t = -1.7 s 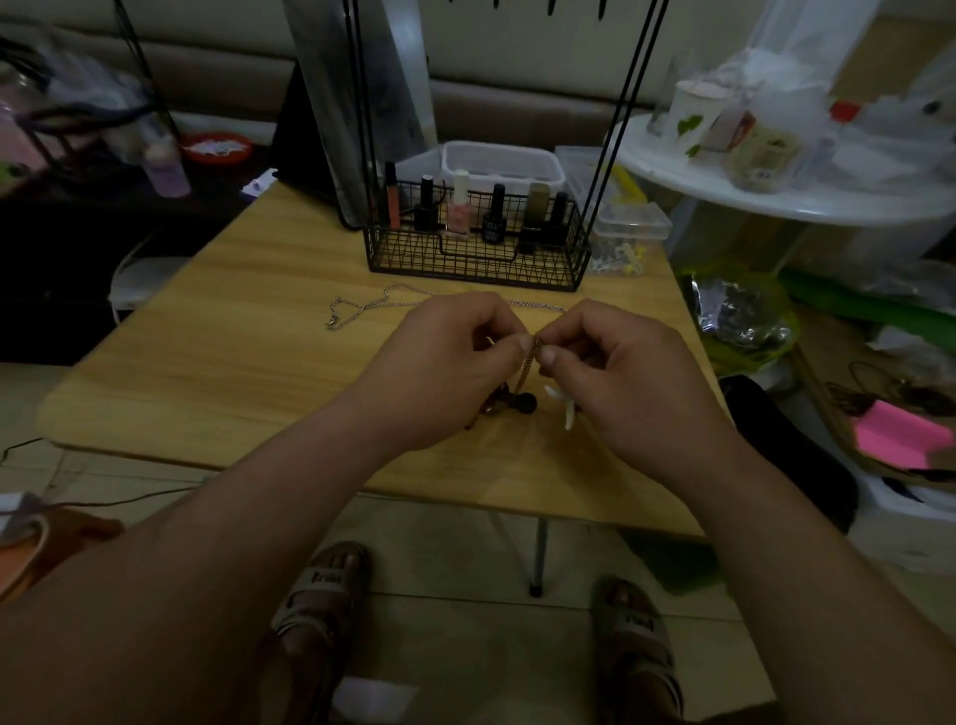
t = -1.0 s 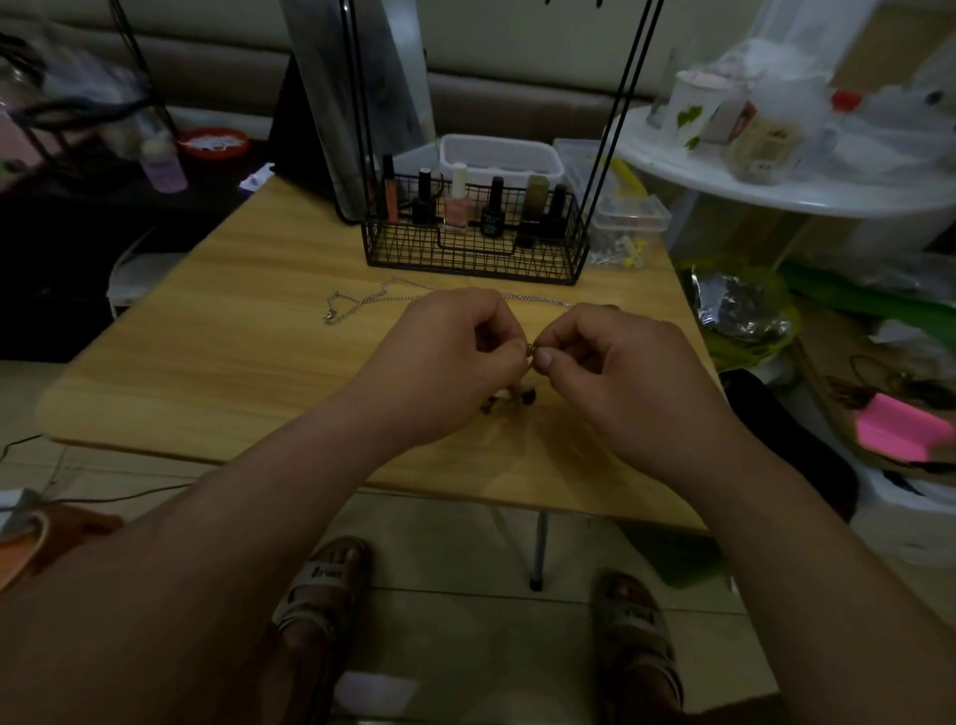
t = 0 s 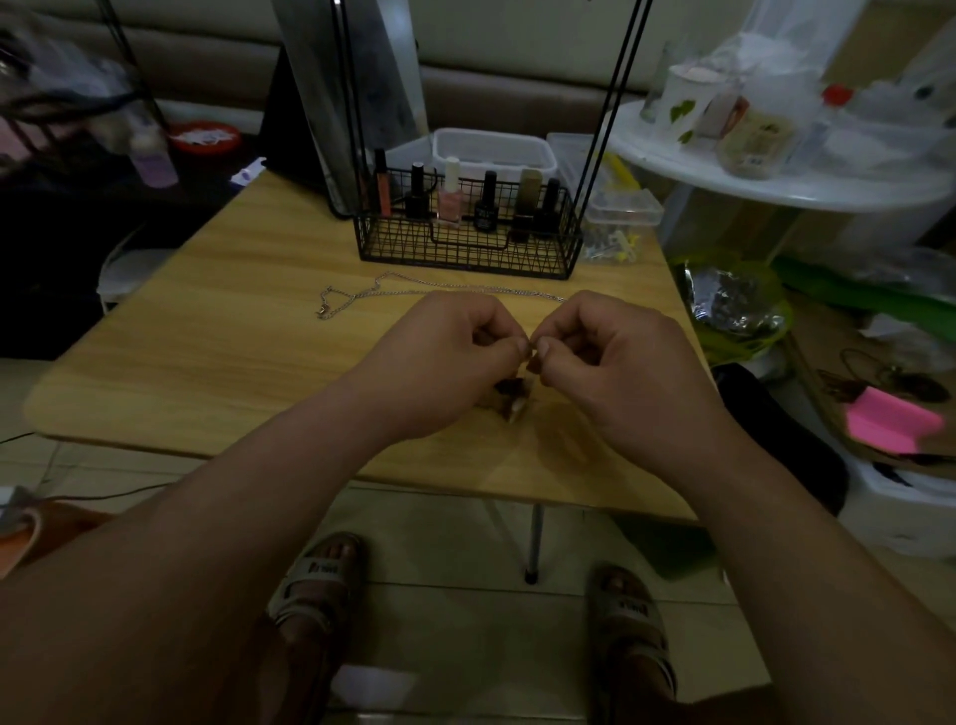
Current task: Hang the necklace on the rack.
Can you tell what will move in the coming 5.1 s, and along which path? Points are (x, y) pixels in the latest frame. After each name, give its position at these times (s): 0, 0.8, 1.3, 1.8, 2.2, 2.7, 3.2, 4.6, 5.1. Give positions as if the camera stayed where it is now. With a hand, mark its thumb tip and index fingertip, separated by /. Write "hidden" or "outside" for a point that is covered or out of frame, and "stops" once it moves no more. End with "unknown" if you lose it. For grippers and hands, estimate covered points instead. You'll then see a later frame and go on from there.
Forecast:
gold chain necklace with white starfish pendant: (527, 368) (534, 413) (557, 350) (556, 369) (567, 355) (564, 345) (538, 367) (550, 343) (557, 345)
left hand: (522, 346)/(525, 358) (515, 401)/(530, 384) (535, 383)/(544, 362) (526, 359)/(543, 348) (548, 374)/(551, 378) (553, 375)/(554, 364) (536, 344)/(550, 365) (541, 338)/(540, 352) (538, 322)/(537, 351)
right hand: (539, 346)/(535, 348) (530, 434)/(532, 413) (591, 312)/(554, 314) (588, 344)/(572, 333) (585, 328)/(560, 321) (582, 323)/(564, 322) (579, 349)/(580, 309) (564, 343)/(553, 343) (578, 337)/(562, 349)

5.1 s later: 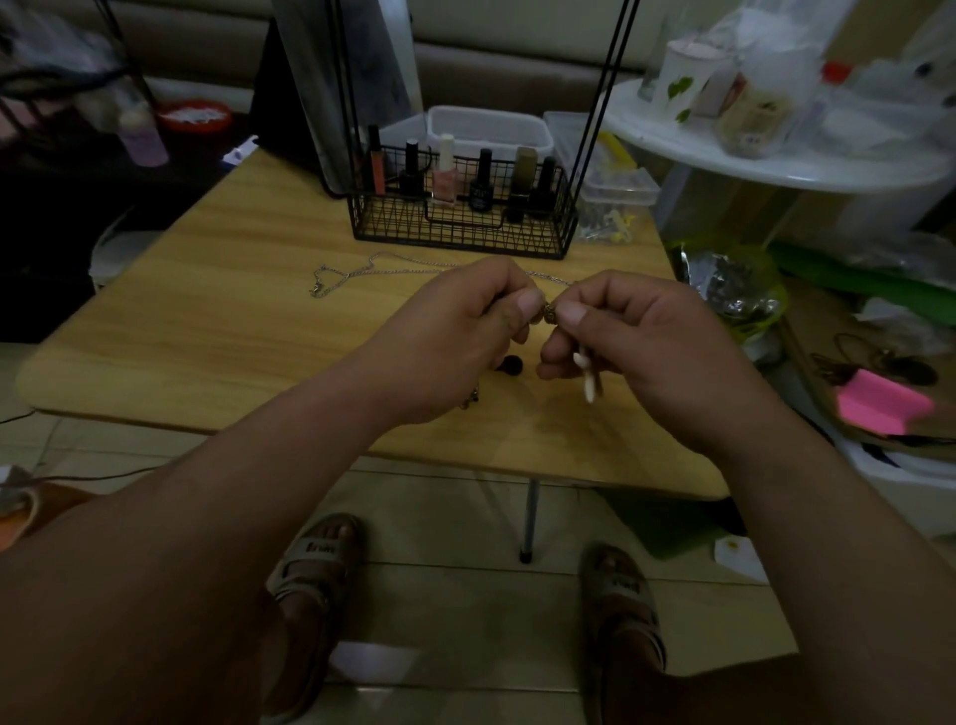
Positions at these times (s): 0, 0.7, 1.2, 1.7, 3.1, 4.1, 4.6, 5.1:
gold chain necklace with white starfish pendant: (550, 318) (549, 324) (536, 329) (534, 339) (524, 327) (538, 313) (542, 320) (540, 325)
left hand: (531, 296)/(529, 324) (534, 322)/(532, 326) (523, 307)/(535, 317) (522, 320)/(523, 334) (512, 291)/(521, 312) (520, 305)/(523, 319) (528, 320)/(526, 330) (525, 329)/(525, 339)
right hand: (570, 311)/(554, 323) (558, 309)/(554, 318) (556, 310)/(553, 317) (549, 322)/(549, 326) (539, 335)/(523, 312) (544, 323)/(551, 316) stops

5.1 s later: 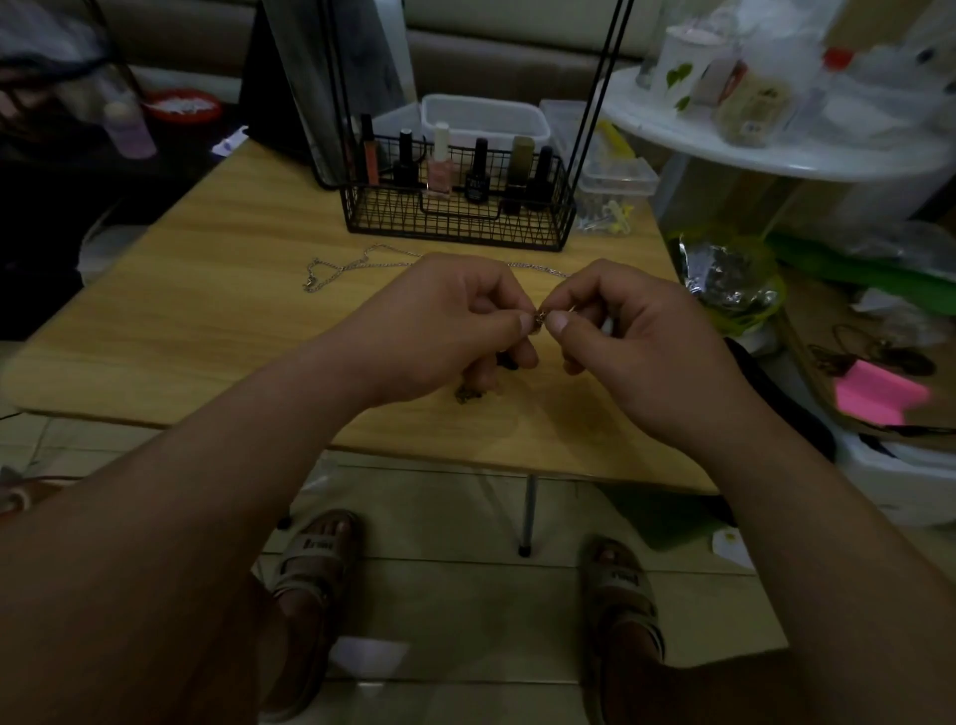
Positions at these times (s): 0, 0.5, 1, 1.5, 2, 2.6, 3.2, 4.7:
gold chain necklace with white starfish pendant: (539, 318) (552, 330) (551, 339) (547, 350) (550, 325) (544, 330) (525, 340) (577, 317)
left hand: (524, 323)/(524, 333) (539, 326)/(534, 331) (540, 336)/(541, 335) (530, 341)/(532, 338) (538, 341)/(532, 327) (529, 313)/(528, 323) (501, 314)/(512, 304) (566, 311)/(517, 341)
right hand: (551, 318)/(548, 316) (545, 340)/(554, 333) (559, 326)/(551, 350) (555, 342)/(552, 355) (565, 316)/(556, 326) (556, 330)/(551, 342) (573, 318)/(562, 328) (588, 314)/(580, 305)

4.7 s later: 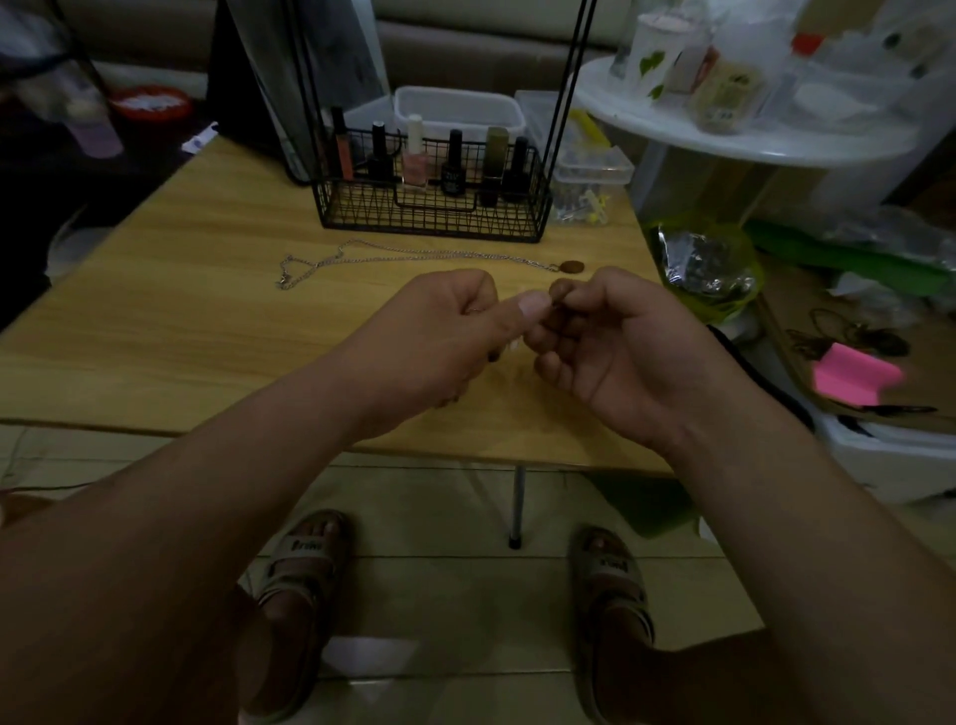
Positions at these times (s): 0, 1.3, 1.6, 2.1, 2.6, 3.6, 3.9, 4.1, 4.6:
gold chain necklace with white starfish pendant: (550, 306) (502, 314) (497, 289) (493, 296) (502, 329) (527, 303) (533, 296) (531, 301) (524, 305)
left hand: (539, 300)/(490, 332) (487, 305)/(481, 307) (470, 284)/(468, 282) (477, 284)/(494, 262) (485, 294)/(502, 267) (492, 299)/(504, 280) (495, 296)/(493, 310) (494, 300)/(486, 297) (507, 308)/(504, 323)
right hand: (562, 303)/(553, 294) (537, 301)/(522, 304) (537, 282)/(513, 270) (542, 293)/(514, 274) (552, 283)/(532, 262) (556, 324)/(540, 273) (551, 323)/(555, 264) (544, 318)/(553, 262) (529, 316)/(529, 272)

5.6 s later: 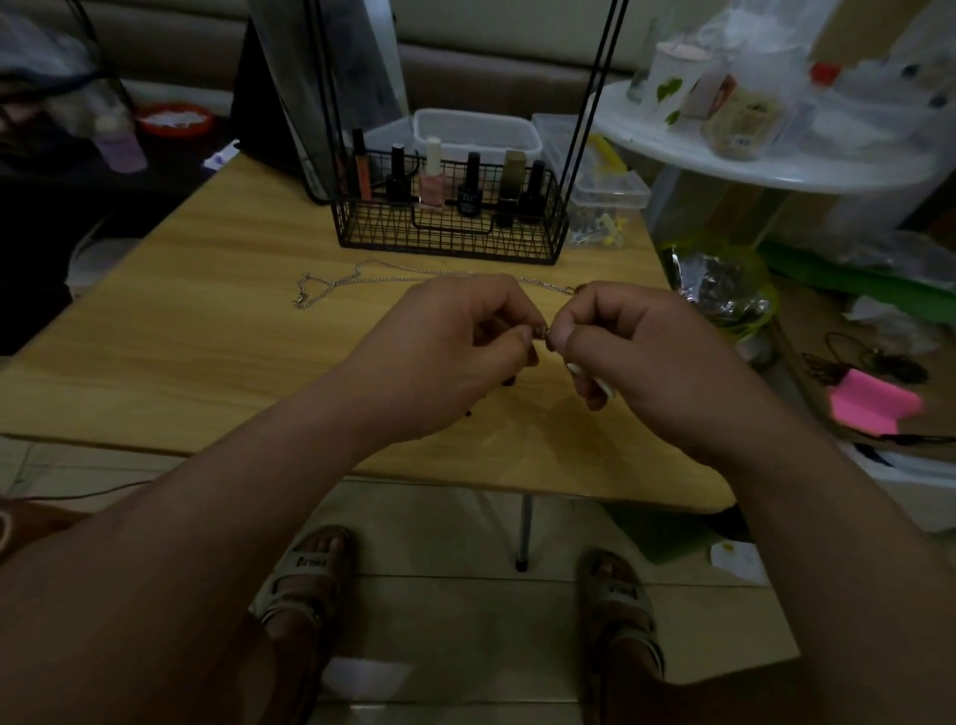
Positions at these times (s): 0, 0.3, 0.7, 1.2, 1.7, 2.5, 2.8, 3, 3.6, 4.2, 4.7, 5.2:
left hand: (527, 337)/(540, 337) (530, 340)/(524, 352) (526, 331)/(534, 353) (536, 342)/(528, 351) (537, 337)/(548, 355) (522, 331)/(518, 334) (513, 325)/(508, 322) (506, 330)/(524, 297) (527, 364)/(544, 349) (523, 321)/(524, 344) (512, 283)/(515, 295) (537, 363)/(555, 348)
right hand: (559, 339)/(554, 351) (553, 333)/(551, 342) (544, 339)/(553, 347) (581, 322)/(576, 341) (587, 328)/(566, 335) (556, 337)/(561, 348) (558, 337)/(561, 352) (559, 336)/(561, 349) (590, 312)/(588, 326) (575, 309)/(567, 322) (581, 315)/(580, 316) (580, 322)/(573, 305)

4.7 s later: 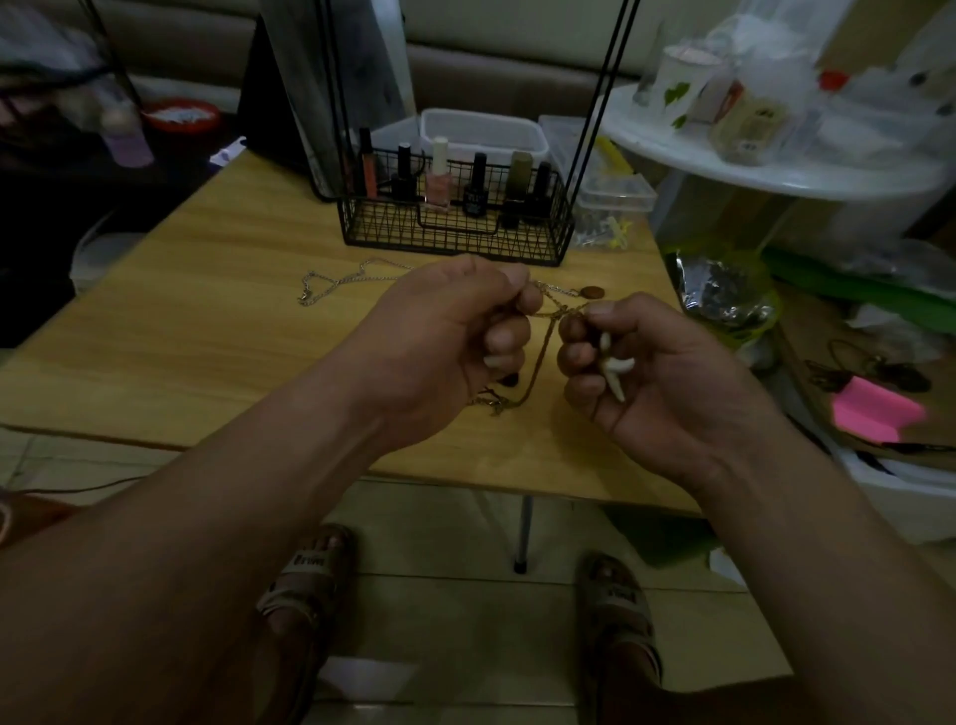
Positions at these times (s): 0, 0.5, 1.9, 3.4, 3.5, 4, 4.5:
gold chain necklace with white starfish pendant: (556, 321) (558, 347) (567, 343) (554, 368) (551, 378) (556, 363) (549, 360)
left hand: (518, 283)/(522, 295) (542, 364)/(560, 349) (549, 348)/(550, 351) (541, 370)/(543, 359) (543, 373)/(543, 367) (536, 349)/(536, 355) (534, 351)/(533, 346)
right hand: (587, 317)/(586, 318) (586, 324)/(579, 306) (588, 344)/(581, 336) (566, 361)/(560, 376) (567, 359)/(560, 380) (567, 351)/(568, 371) (565, 358)/(567, 348)

